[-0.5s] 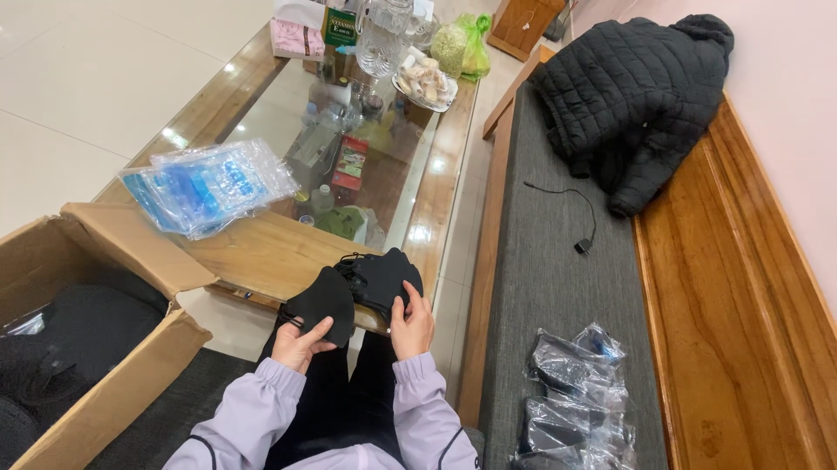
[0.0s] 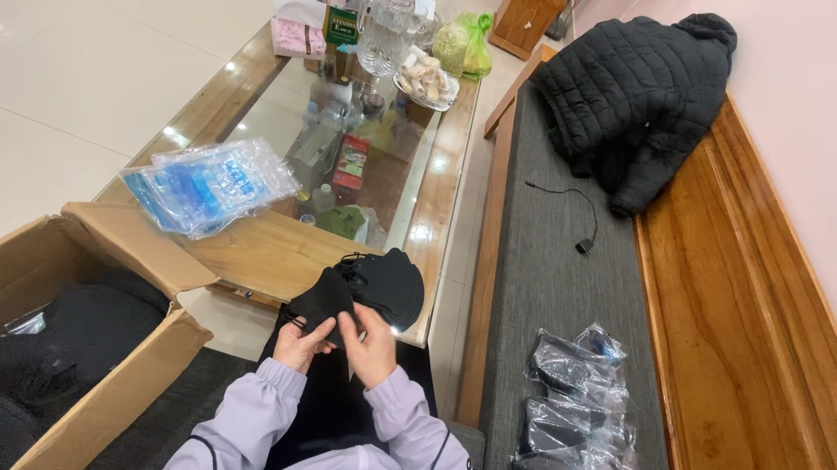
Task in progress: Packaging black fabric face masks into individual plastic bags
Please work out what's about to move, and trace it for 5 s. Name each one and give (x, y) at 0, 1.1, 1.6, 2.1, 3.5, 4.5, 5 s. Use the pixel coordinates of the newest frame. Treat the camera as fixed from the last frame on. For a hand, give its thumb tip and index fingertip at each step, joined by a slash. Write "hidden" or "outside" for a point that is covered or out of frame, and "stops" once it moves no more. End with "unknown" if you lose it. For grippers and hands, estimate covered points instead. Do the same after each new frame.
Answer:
black fabric face mask: (324, 303) (391, 281) hidden hidden hidden hidden hidden
left hand: (337, 320)/(324, 328) (332, 320)/(330, 311) (332, 320)/(330, 312) (347, 303)/(339, 273) (369, 309)/(382, 273) (355, 306)/(384, 263) (361, 303)/(383, 258)
right hand: (345, 315)/(345, 304) (398, 297)/(418, 279) (389, 296)/(428, 278) (380, 302)/(408, 285) (385, 310)/(397, 277) stops

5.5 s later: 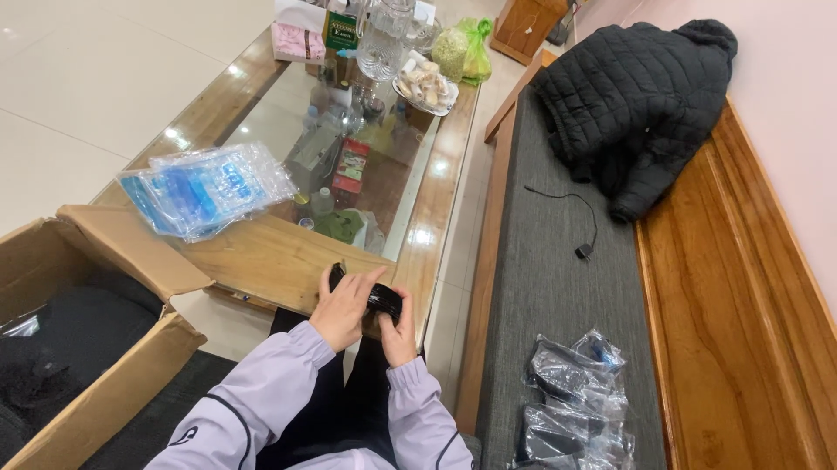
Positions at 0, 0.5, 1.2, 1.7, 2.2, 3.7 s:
stack of black face masks: (374, 296) (366, 297) (355, 309) (392, 293) (390, 291) (382, 289)
clear plastic bag with blue print: (220, 183) (220, 183) (220, 183) (220, 183) (216, 191) (286, 268)
left hand: (356, 309)/(382, 267) (367, 300)/(324, 258) (341, 278)/(344, 289) (297, 238)/(271, 190) (250, 212)/(240, 206) (306, 281)/(304, 281)
right hand: (381, 313)/(390, 287) (375, 313)/(382, 292) (352, 319)/(361, 296) (391, 293)/(402, 291) (389, 295)/(400, 289) (383, 297)/(389, 280)

